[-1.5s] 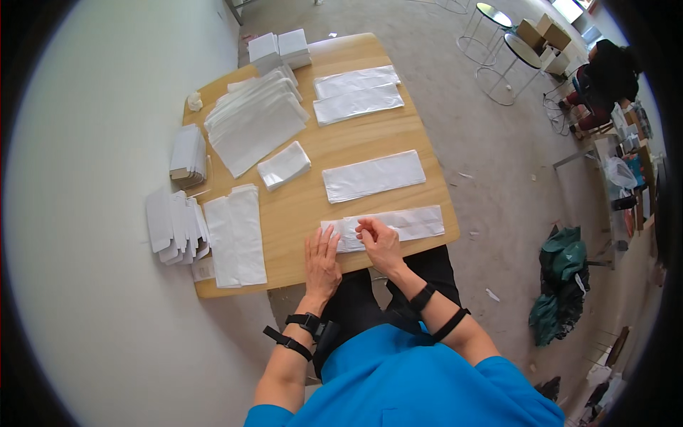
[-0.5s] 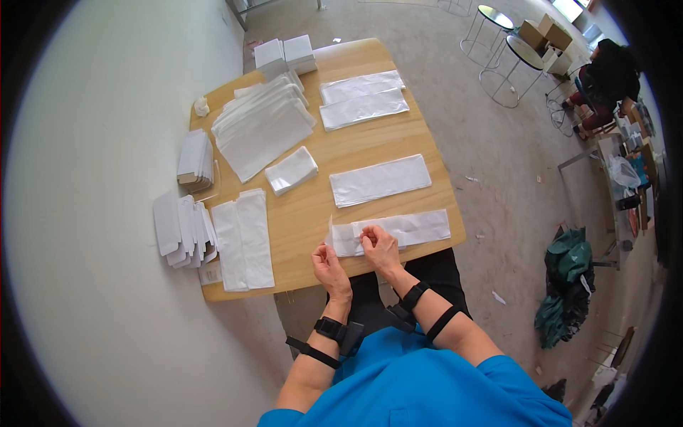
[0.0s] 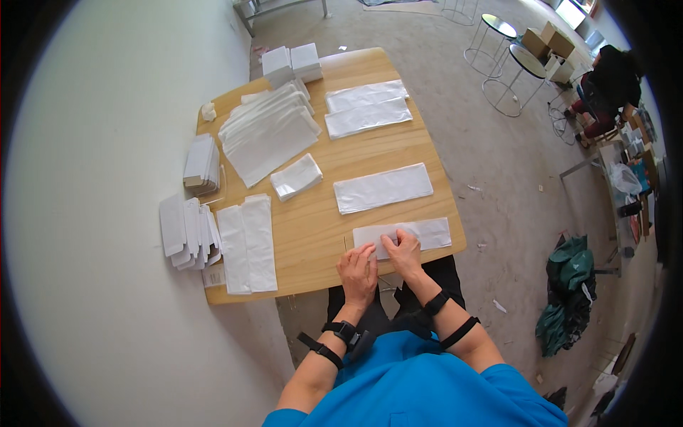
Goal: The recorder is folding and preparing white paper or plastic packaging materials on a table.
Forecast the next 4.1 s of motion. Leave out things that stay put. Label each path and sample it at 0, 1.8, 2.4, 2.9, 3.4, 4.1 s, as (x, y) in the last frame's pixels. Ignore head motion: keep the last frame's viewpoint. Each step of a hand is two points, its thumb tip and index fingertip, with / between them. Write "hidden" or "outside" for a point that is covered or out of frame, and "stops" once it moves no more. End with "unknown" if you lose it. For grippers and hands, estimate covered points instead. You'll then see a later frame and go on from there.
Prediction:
folded white paper strip: (401, 238) (384, 240) (395, 238) (402, 238) stops
left hand: (375, 258)/(374, 249) (325, 250)/(323, 251) (347, 253)/(343, 251) (381, 255)/(378, 245) (358, 251)/(348, 249) (363, 251)/(362, 245)
right hand: (383, 236)/(392, 245) (368, 239)/(361, 238) (369, 233)/(362, 232) (384, 235)/(391, 242) (389, 233)/(394, 234) (390, 233)/(396, 234)

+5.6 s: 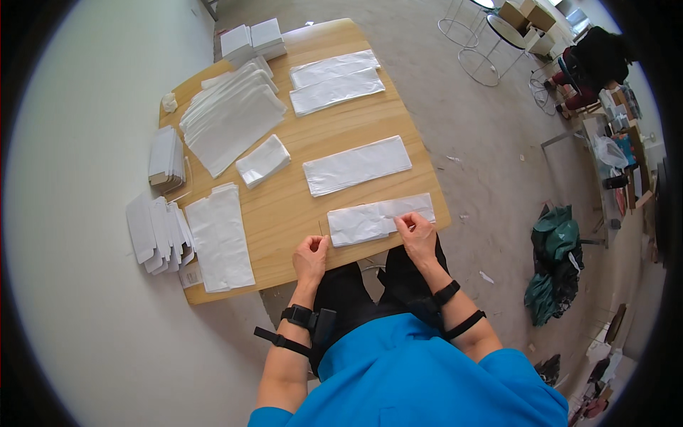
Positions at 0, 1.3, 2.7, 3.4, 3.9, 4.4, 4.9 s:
folded white paper strip: (381, 219) (383, 219) (384, 218) (384, 218) (396, 214) stops
left hand: (326, 236)/(323, 242) (334, 228)/(330, 232) (325, 215)/(316, 226) (331, 219)/(336, 219) (315, 217)/(320, 215) (321, 211)/(318, 208) (335, 168)/(336, 166)
right hand: (397, 218)/(401, 222) (395, 218)/(398, 222) (373, 223)/(376, 219) (377, 212)/(372, 214) (352, 177)/(358, 176) (334, 177)/(338, 177) (365, 174)/(348, 180)

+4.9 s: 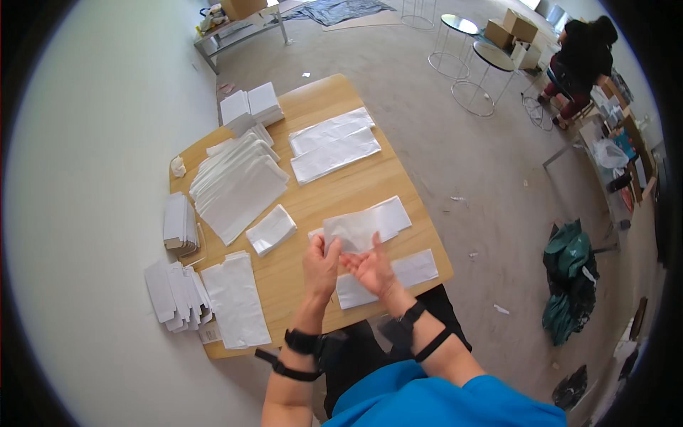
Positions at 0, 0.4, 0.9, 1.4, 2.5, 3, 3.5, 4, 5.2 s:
folded white paper strip: (355, 230) (339, 284) (337, 290) (335, 288) (341, 288) (337, 289) stops
left hand: (335, 238)/(337, 234) (291, 298)/(294, 289) (294, 298)/(295, 298) (293, 297)/(294, 298) (311, 298)/(303, 289) (375, 289)/(376, 283) (380, 291)/(379, 287) (372, 292)/(379, 286) (377, 294)/(379, 288)
right hand: (366, 237)/(350, 245) (397, 269)/(391, 270) (384, 278)/(390, 277) (381, 275)/(388, 271) (384, 274)/(389, 272) (389, 287)/(395, 282) (385, 288)/(388, 280) (382, 292)/(388, 285) (385, 291)/(391, 287)

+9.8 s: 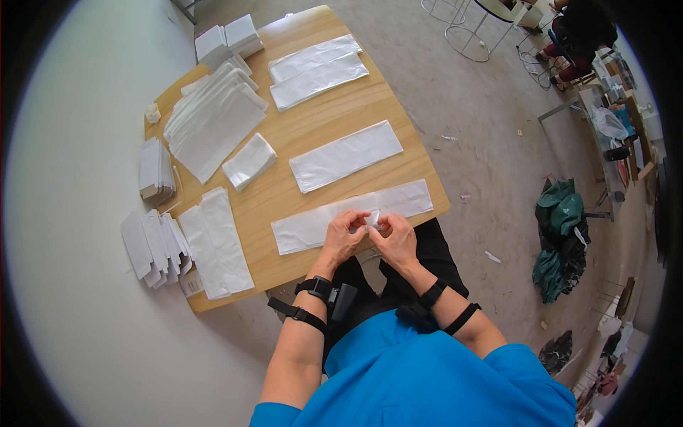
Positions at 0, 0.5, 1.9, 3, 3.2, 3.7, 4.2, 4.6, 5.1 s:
folded white paper strip: (400, 201) (400, 201) (400, 201) (400, 201) (400, 201) (400, 201) (387, 205) stops
folded white paper strip: (324, 224) (325, 225) (323, 224) (320, 224) (320, 224) (320, 224) (311, 226) stops
left hand: (363, 227)/(367, 219) (372, 229)/(369, 219) (363, 223)/(359, 222) (360, 215)/(355, 223) (361, 214)/(357, 222) (361, 213)/(358, 221) (229, 247)/(215, 244) (340, 255)/(313, 222) (333, 256)/(308, 223)
right hand: (377, 228)/(382, 226) (378, 227)/(380, 228) (373, 221)/(379, 223) (377, 214)/(390, 199) (371, 208)/(385, 192) (386, 211)/(378, 199) (384, 206)/(379, 196) (426, 208)/(424, 203) (421, 213)/(420, 208)

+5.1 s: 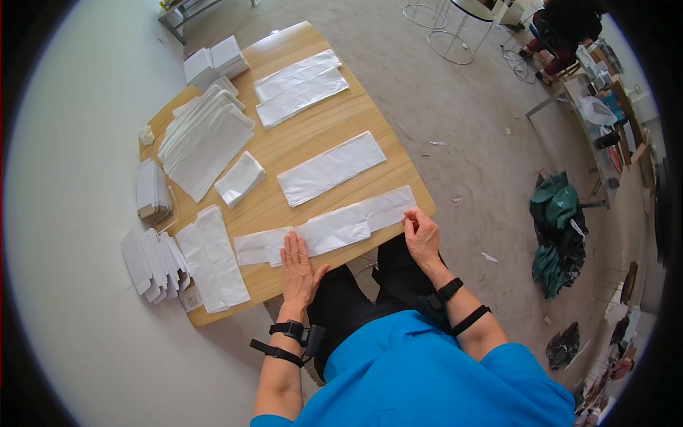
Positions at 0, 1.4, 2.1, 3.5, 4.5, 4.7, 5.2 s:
folded white paper strip: (374, 213) (356, 219) (338, 227) (334, 223) (316, 237) stops
folded white paper strip: (306, 238) (297, 241) (290, 244) (291, 243) (292, 239) (309, 228) (347, 215)
left hand: (326, 267)/(299, 236) (360, 226)/(346, 205) (325, 229)/(301, 214) (331, 252)/(322, 244) (277, 251)/(274, 252) (316, 254)/(305, 246) (339, 256)/(307, 229)
right hand: (408, 218)/(407, 214) (385, 217)/(392, 203) (372, 214)/(377, 218) (373, 227)/(375, 203) (309, 258)/(310, 252) (329, 214)/(328, 218) (387, 187)/(383, 192)

